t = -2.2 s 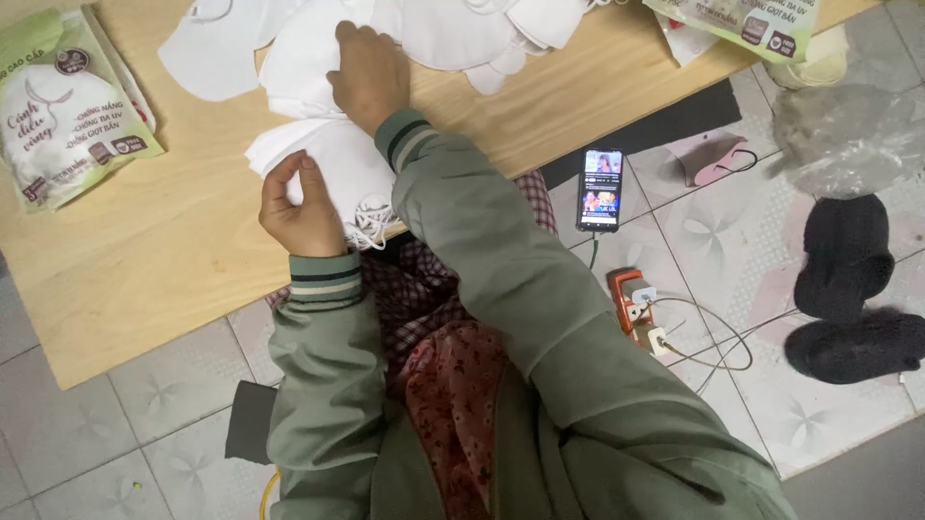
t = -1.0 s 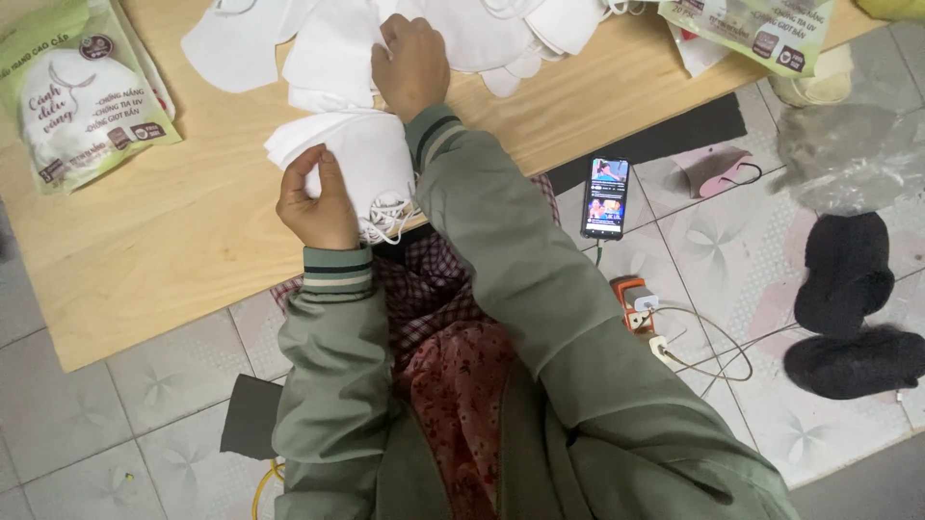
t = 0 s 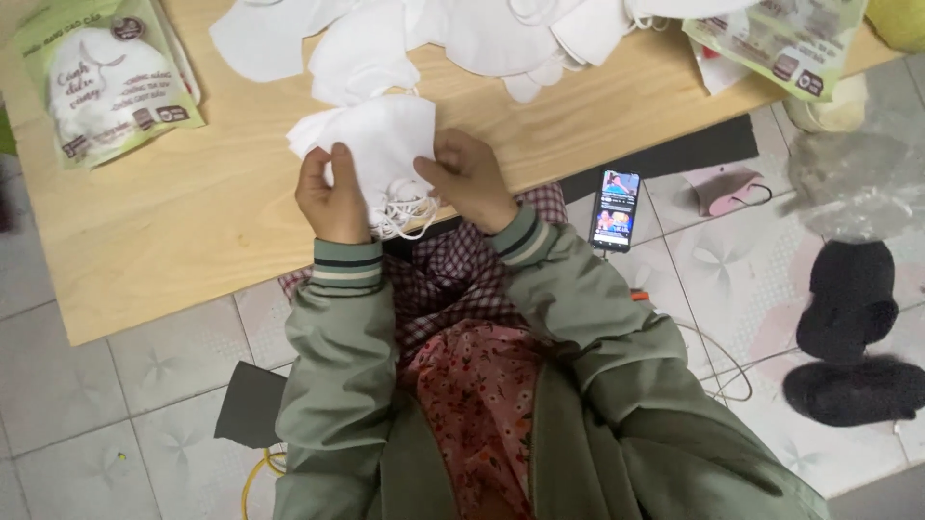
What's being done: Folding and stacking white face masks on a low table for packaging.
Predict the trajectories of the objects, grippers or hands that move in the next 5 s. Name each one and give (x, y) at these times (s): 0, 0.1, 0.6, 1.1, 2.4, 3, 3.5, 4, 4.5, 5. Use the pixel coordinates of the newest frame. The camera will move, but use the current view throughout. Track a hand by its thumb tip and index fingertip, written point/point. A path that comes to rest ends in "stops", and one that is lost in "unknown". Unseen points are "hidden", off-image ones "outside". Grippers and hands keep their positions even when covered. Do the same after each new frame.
bundle of folded white masks: hidden hidden hidden hidden (359, 59) (390, 30) (464, 77) (383, 111) (376, 115) (353, 126)
white face mask: hidden (358, 55) (357, 51) (394, 35) (390, 144) hidden hidden hidden hidden hidden
left hand: (336, 150)/(335, 156) (335, 153)/(332, 159) (334, 161)/(338, 138) (351, 152)/(331, 137) (346, 152)/(350, 160) (347, 152)/(346, 156) (342, 140)/(349, 149) (327, 141)/(340, 129) (311, 131)/(324, 115) (279, 154)/(315, 119)
right hand: (420, 160)/(427, 156) (415, 154)/(421, 146) (386, 55)/(412, 11) (425, 29)/(436, 14) (393, 48)/(401, 17) (428, 20)/(434, 15) (515, 82)/(512, 75) (433, 102)/(445, 87) (446, 98)/(453, 93) (407, 121)/(414, 110)

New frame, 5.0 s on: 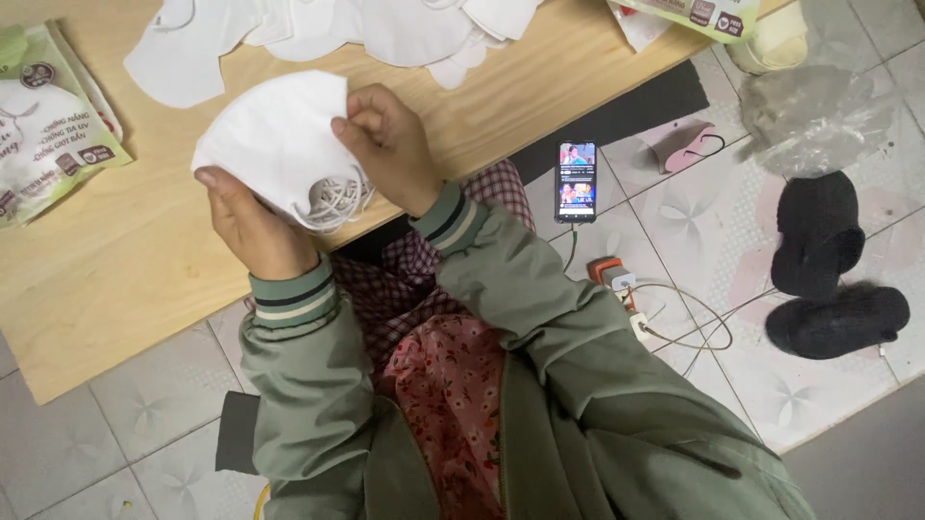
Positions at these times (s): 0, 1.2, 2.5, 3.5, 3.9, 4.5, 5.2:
stack of white face masks: hidden (292, 84) (262, 88) stops
bundle of folded white masks: (277, 142) (283, 191) (297, 193) (290, 194) (294, 192) (290, 211) (298, 195)
white face mask: hidden (315, 62) (335, 67) (292, 184) hidden hidden hidden
white face mask: hidden hidden hidden (296, 81) (307, 77) (280, 112) (299, 185)
left hand: (197, 180)/(240, 140) (250, 204)/(232, 188) (262, 193)/(259, 180) (261, 206)/(208, 182) (263, 204)/(253, 184) (207, 207)/(251, 186) (263, 204)/(241, 182)
right hand: (337, 128)/(342, 117) (358, 107)/(342, 70) (389, 79)/(394, 53) (367, 110)/(379, 102) (351, 91)/(367, 58) (347, 125)/(352, 107) (346, 88)/(371, 65)

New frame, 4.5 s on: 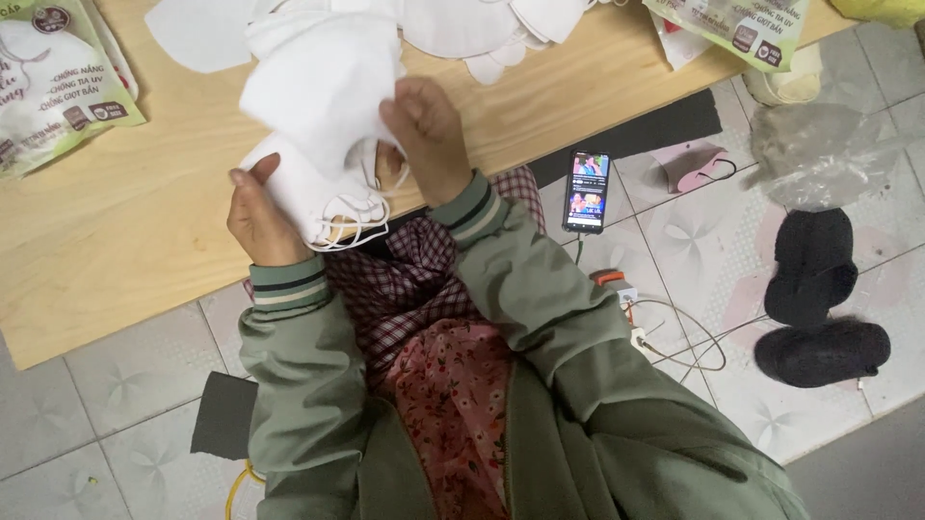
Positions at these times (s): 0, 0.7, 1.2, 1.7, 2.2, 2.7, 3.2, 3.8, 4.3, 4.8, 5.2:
bundle of folded white masks: (315, 191) (324, 176) (324, 172) (322, 170) (318, 183) (321, 172) (326, 171) (325, 178) (332, 177) stops
white face mask: (321, 90) (324, 165) hidden hidden hidden hidden hidden hidden hidden hidden hidden
white face mask: hidden (341, 57) (344, 52) (352, 47) (313, 144) (321, 160) hidden hidden hidden hidden hidden
white face mask: hidden hidden hidden hidden hidden (344, 52) (348, 50) (321, 161) (331, 166) hidden hidden
left hand: (235, 178)/(276, 162) (287, 181)/(268, 156) (286, 176)/(283, 160) (287, 175)/(284, 159) (224, 163)/(266, 152) (283, 175)/(218, 144) (287, 175)/(283, 155) (252, 168)/(271, 150) (293, 175)/(293, 161) stops
right hand: (385, 111)/(391, 93) (385, 73)/(413, 53) (385, 61)/(398, 43) (409, 53)/(413, 50) (379, 127)/(377, 128) (375, 80)/(413, 37) (397, 60)/(408, 53) (365, 156)/(367, 149) (395, 73)/(417, 52) (378, 72)/(392, 42) (364, 66)/(380, 23)

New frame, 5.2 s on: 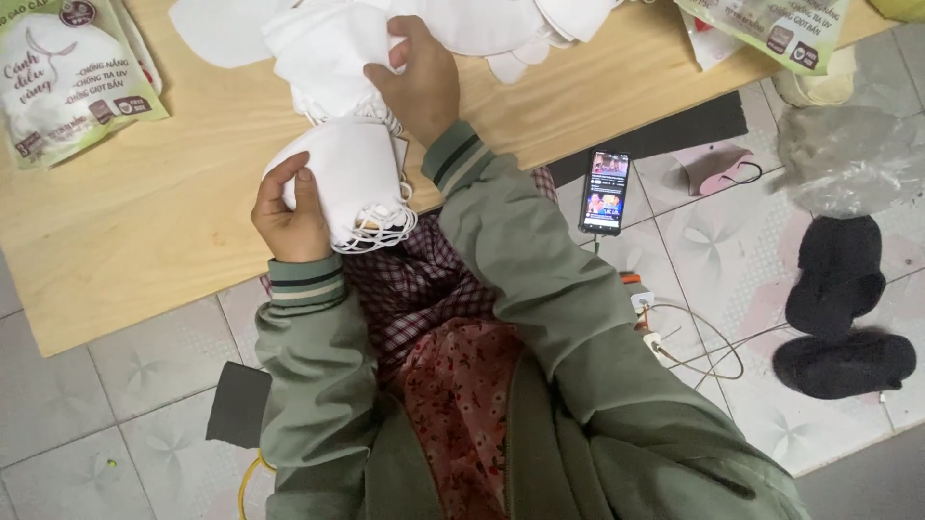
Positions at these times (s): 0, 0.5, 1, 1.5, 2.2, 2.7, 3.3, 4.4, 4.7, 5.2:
stack of white face masks: (332, 65) (332, 65) (332, 65) (332, 65) (332, 65) (332, 65) (334, 55) (401, 29) (409, 24) (415, 29)
white face mask: (340, 51) (346, 49) (336, 163) (348, 168) hidden hidden hidden hidden hidden hidden
white face mask: hidden hidden hidden (352, 52) (339, 30) (333, 167) (345, 162) hidden hidden hidden
left hand: (304, 175)/(304, 159) (304, 176)/(305, 163) (294, 165)/(284, 156) (312, 175)/(309, 159) (306, 173)/(305, 158) (250, 172)/(280, 161) (297, 170)/(298, 157) (295, 174)/(264, 150) (318, 179)/(297, 157) (310, 179)/(304, 162)
right hand: (375, 68)/(390, 26) (406, 53)/(408, 33) (380, 152)/(382, 144) (386, 65)/(416, 10) (387, 36)/(397, 17) (380, 151)/(385, 139) (348, 84)/(399, 6) (426, 41)/outside (423, 39)/outside (433, 35)/(426, 14)

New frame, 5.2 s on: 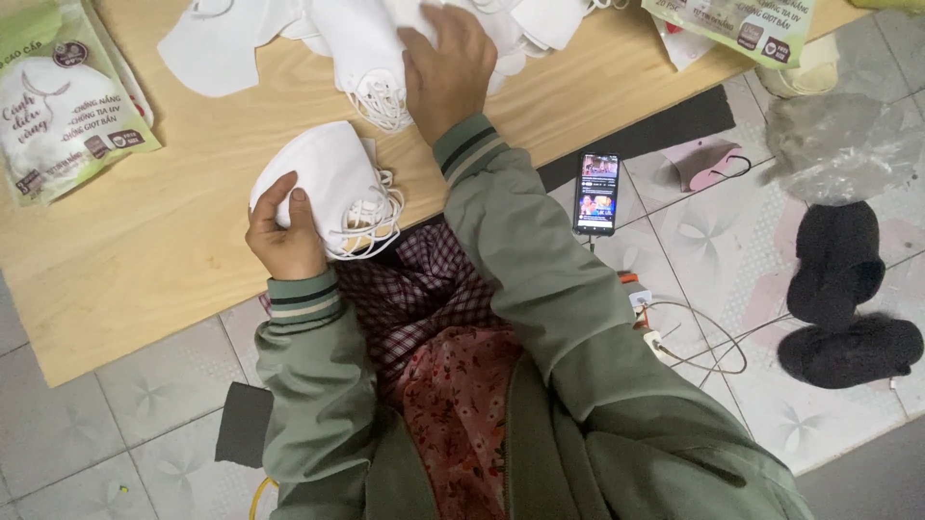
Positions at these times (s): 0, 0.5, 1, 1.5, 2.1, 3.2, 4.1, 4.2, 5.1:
white face mask: (373, 38) (320, 113) (309, 157) (318, 158) hidden hidden hidden hidden hidden
white face mask: hidden hidden hidden (367, 35) (366, 48) (307, 164) (324, 163) hidden hidden
white face mask: hidden hidden hidden hidden hidden hidden (384, 42) (383, 41) (326, 132)
left hand: (298, 197)/(292, 180) (229, 188)/(287, 172) (273, 171)/(276, 181) (288, 176)/(288, 175) (291, 175)/(291, 179) (255, 171)/(270, 162) (298, 178)/(284, 166) (297, 178)/(286, 166) (303, 184)/(254, 156)
right hand: (410, 50)/(401, 30) (380, 125)/(388, 122) (353, 155)/(357, 136) (387, 73)/outside (409, 79)/(417, 59) (359, 158)/(359, 148) (413, 56)/outside (417, 51)/(420, 5) (376, 146)/(362, 121)

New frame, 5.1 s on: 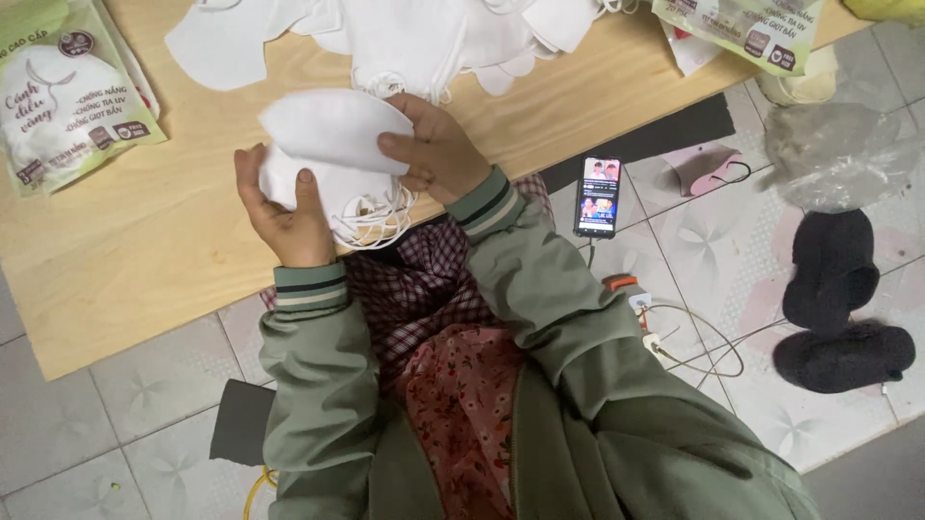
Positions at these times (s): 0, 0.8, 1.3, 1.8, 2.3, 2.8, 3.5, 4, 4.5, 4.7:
bundle of folded white masks: (335, 181) (344, 189) (345, 170) (349, 171) (343, 183) (348, 168) stops
white face mask: (335, 127) (355, 145) (348, 162) hidden hidden hidden hidden hidden hidden hidden
white face mask: hidden hidden hidden (397, 41) (361, 131) (350, 159) hidden hidden hidden hidden
white face mask: hidden hidden hidden hidden hidden hidden (404, 38) (397, 41) (404, 58) (409, 52)
left hand: (308, 179)/(261, 150) (318, 171)/(311, 161) (310, 173)/(310, 170) (315, 172)/(315, 175) (314, 172)/(318, 186) (315, 173)/(320, 185) (317, 170)/(317, 172) stops
right hand: (384, 142)/(371, 117) (386, 126)/(388, 117) (372, 121)/(386, 98) (415, 46)/(424, 26) (414, 113)/(418, 90) (395, 109)/(408, 85) (443, 54)/(442, 45) (439, 59)/(438, 38) (452, 60)/(453, 22) (461, 65)/(456, 36)

